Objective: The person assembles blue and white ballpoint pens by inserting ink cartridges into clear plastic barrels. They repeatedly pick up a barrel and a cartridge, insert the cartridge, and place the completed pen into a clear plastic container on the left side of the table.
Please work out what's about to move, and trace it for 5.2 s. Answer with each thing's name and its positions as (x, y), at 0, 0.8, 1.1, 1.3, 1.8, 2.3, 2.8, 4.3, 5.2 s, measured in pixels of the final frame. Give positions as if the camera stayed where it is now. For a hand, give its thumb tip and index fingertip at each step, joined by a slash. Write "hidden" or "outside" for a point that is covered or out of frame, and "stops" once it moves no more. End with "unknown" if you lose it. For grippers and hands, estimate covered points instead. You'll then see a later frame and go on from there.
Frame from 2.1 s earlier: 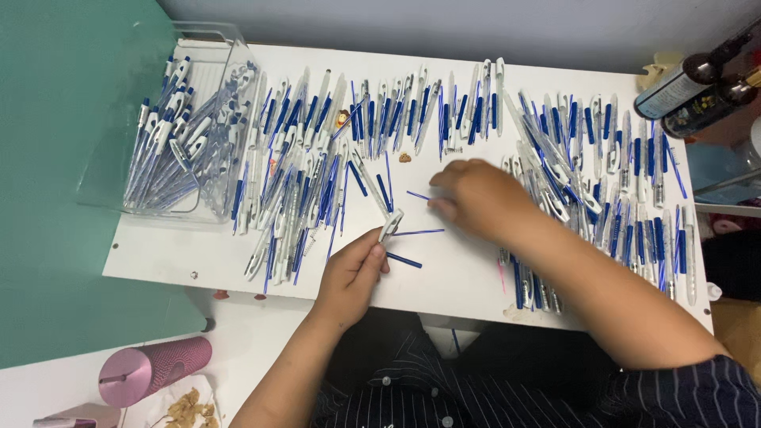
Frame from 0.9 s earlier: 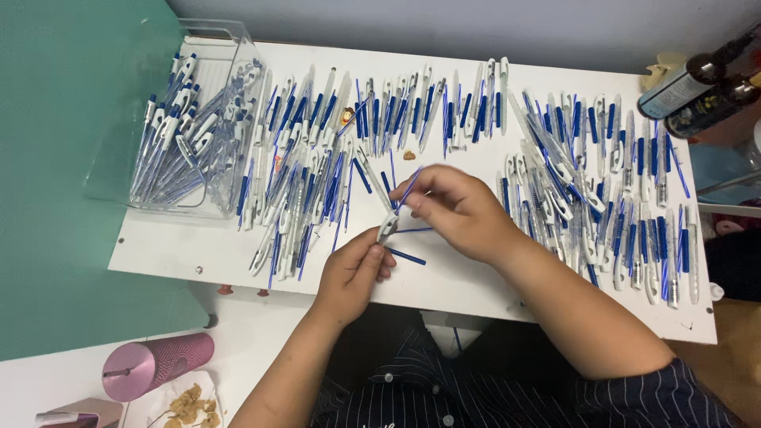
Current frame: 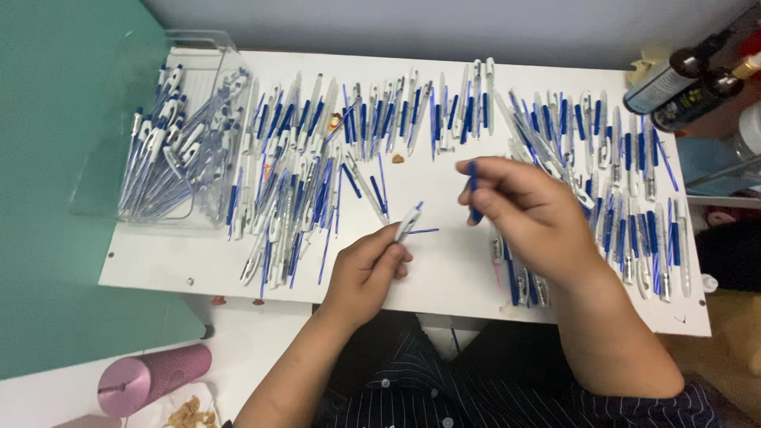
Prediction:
clear pen barrel with white clip: (402, 232) (464, 185) (459, 186) (461, 190) (467, 201) (467, 207) (466, 198) (450, 181) hidden
dark blue pen plunger: (473, 193) (543, 143) (514, 175) (507, 176) (510, 187) (503, 178) (496, 170) hidden hidden
left hand: (396, 247)/(405, 224) (454, 195)/(467, 176) (442, 191)/(459, 175) (445, 193)/(463, 179) (460, 204)/(474, 196) (462, 219)/(464, 216) (461, 213)/(467, 214) (441, 184)/(458, 192) (321, 190)/(319, 197)
right hand: (477, 194)/(466, 165) (555, 147)/(542, 138) (513, 170)/(509, 177) (512, 172)/(510, 182) (515, 172)/(497, 163) (501, 183)/(469, 150) (509, 166)/(502, 160) (491, 185)/(487, 148) (518, 157)/(509, 143)

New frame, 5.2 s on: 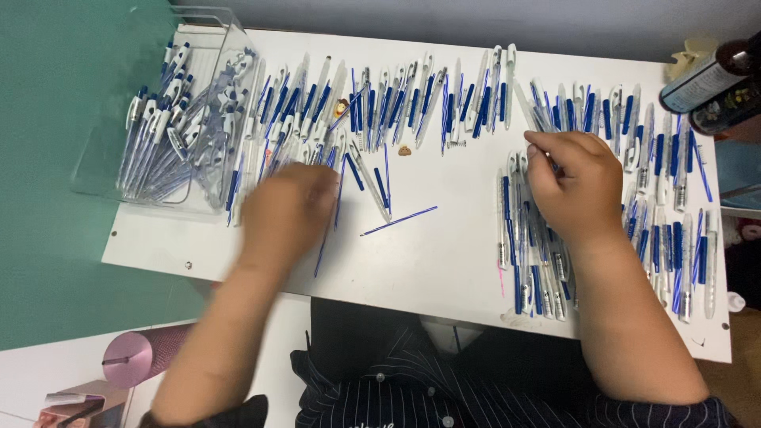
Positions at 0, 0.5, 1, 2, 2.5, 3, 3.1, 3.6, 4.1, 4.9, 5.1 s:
clear pen barrel with white clip: (370, 182) (368, 173) (433, 204) (459, 172) (458, 179) (431, 142) (434, 144) (431, 141) (444, 154) (443, 163) (447, 156)
thin blue ink cartridge: (400, 220) (400, 220) hidden hidden hidden (426, 213) (425, 215) (481, 151) (526, 124) (517, 135) (494, 137)
left hand: (326, 177)/(324, 184) (376, 182)/(359, 191) (427, 220)/(430, 217) (459, 178)/(467, 158) (456, 182)/(464, 165) (435, 152)/(440, 126) (432, 154)/(430, 130) (428, 151)/(433, 143) (439, 163)/(444, 151) (441, 170)/(447, 158) (440, 166)/(448, 152)
right hand: (538, 152)/(530, 136) (545, 148)/(539, 135) (469, 153)/(468, 147) (517, 150)/(509, 151) (510, 163)/(499, 162) (439, 213)/(429, 202) (436, 218)/(426, 212) (534, 144)/(522, 135) (596, 109)/(571, 108) (570, 121)/(547, 120) (533, 137)/(525, 102)

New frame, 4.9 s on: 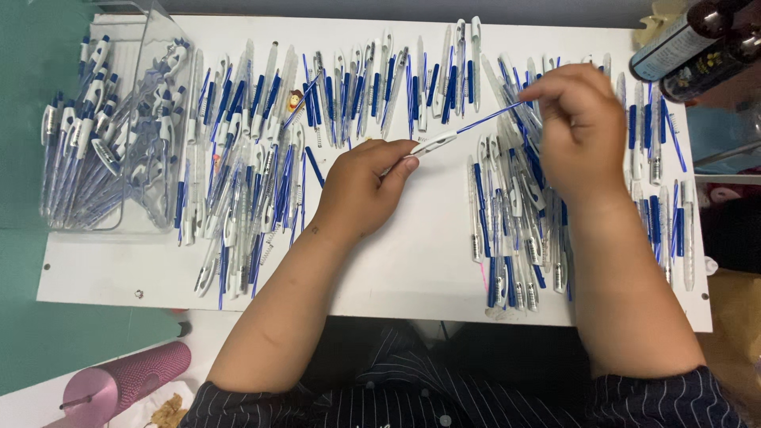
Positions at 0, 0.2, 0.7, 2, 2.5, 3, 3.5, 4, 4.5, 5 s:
clear pen barrel with white clip: (413, 153) (416, 146) (296, 87) (415, 156) (419, 163) (429, 163) (431, 165) (427, 162) (288, 92) hidden
thin blue ink cartridge: (490, 117) (465, 121) hidden hidden hidden hidden hidden hidden hidden hidden
left hand: (411, 161)/(416, 147) (409, 158)/(417, 141) (297, 112)/(309, 92) (415, 163)/(424, 151) (418, 167)/(428, 155) (426, 172)/(435, 158) (429, 179)/(438, 167) (427, 174)/(434, 161) (277, 121)/(305, 129) outside
right hand: (545, 97)/(521, 98) (508, 119)/(497, 81) (372, 185)/(351, 182) (505, 121)/(500, 123) (488, 130)/(484, 136) (478, 145)/(468, 116) (488, 129)/(480, 129) (472, 143)/(463, 127) (571, 101)/(577, 47) (528, 106)/(532, 76)

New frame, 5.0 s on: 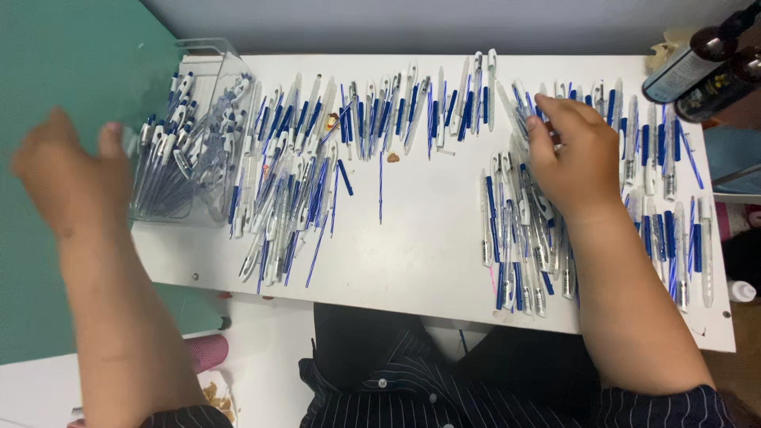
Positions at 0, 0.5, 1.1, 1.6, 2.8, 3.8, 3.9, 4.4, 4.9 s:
clear pen barrel with white clip: hidden hidden (390, 110) (387, 109) (391, 100) (434, 143) (432, 142) (414, 121) (411, 116)
small metal spring: (445, 152) (445, 152) (445, 152) (445, 152) hidden (471, 123) hidden hidden hidden
left hand: (115, 124)/(79, 140) (364, 136)/(358, 135) (363, 137)/(359, 136) (379, 134)/(371, 133) (390, 117)/(398, 123) (427, 151)/(434, 139) (426, 151)/(434, 139) (407, 133)/(419, 127) (402, 124)/(408, 112)
right hand: (535, 123)/(538, 97) (531, 124)/(528, 113) (529, 127)/(524, 119) (490, 144)/(486, 135) (444, 165)/(442, 161) (478, 120)/(473, 114) (474, 120)/(471, 111) (470, 114)/(464, 110) (415, 197)/(410, 198)

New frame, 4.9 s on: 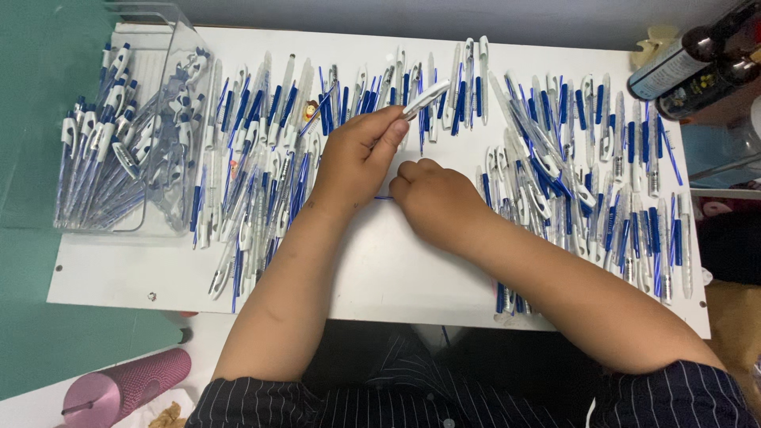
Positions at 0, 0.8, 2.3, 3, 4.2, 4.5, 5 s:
clear pen barrel with white clip: (408, 111) (427, 130) (316, 71) (325, 75) (433, 158) (438, 156) (445, 152)
thin blue ink cartridge: (391, 199) (580, 45) hidden hidden hidden hidden hidden
dark blue pen plunger: (324, 164) (324, 164) hidden hidden (516, 120) (507, 130) (521, 118)
left hand: (400, 120)/(404, 106) (416, 141)/(438, 144) (318, 91)/(321, 70) (323, 94)/(338, 77) (433, 160)/(445, 147) stops
right hand: (411, 198)/(403, 199) (538, 59)/(545, 54) (425, 130)/(413, 114) (350, 174)/(352, 178) (507, 119)/(512, 115) (488, 132)/(489, 127) (510, 121)/(511, 111)

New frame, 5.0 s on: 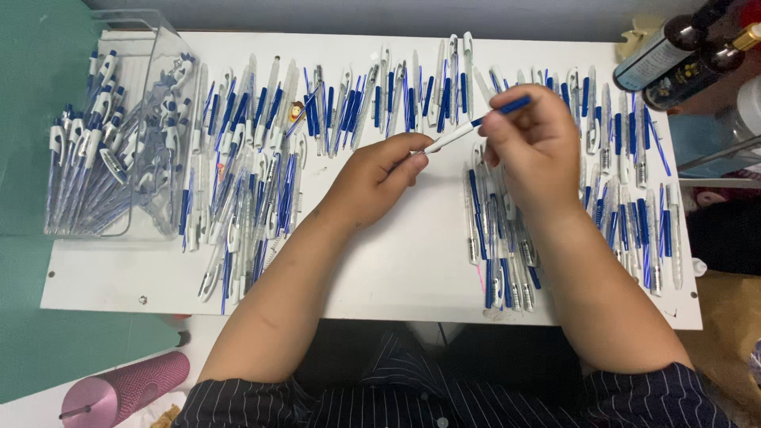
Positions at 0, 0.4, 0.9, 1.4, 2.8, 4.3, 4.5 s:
clear pen barrel with white clip: (429, 149) (431, 157) (436, 165) (433, 166) (432, 161) (427, 157) (414, 115)
dark blue pen plunger: (502, 112) (496, 130) (481, 137) (481, 135) (482, 132) hidden hidden
left hand: (423, 155)/(435, 142) (423, 158)/(440, 150) (432, 172)/(443, 178) (427, 175)/(438, 178) (429, 170)/(437, 173) (423, 162)/(431, 171) (406, 129)/(412, 141)
right hand: (492, 115)/(494, 105) (501, 126)/(480, 124) (496, 117)/(475, 119) (495, 116)/(482, 131) (496, 112)/(485, 129) (468, 135)/(448, 129) (566, 85)/(552, 66)

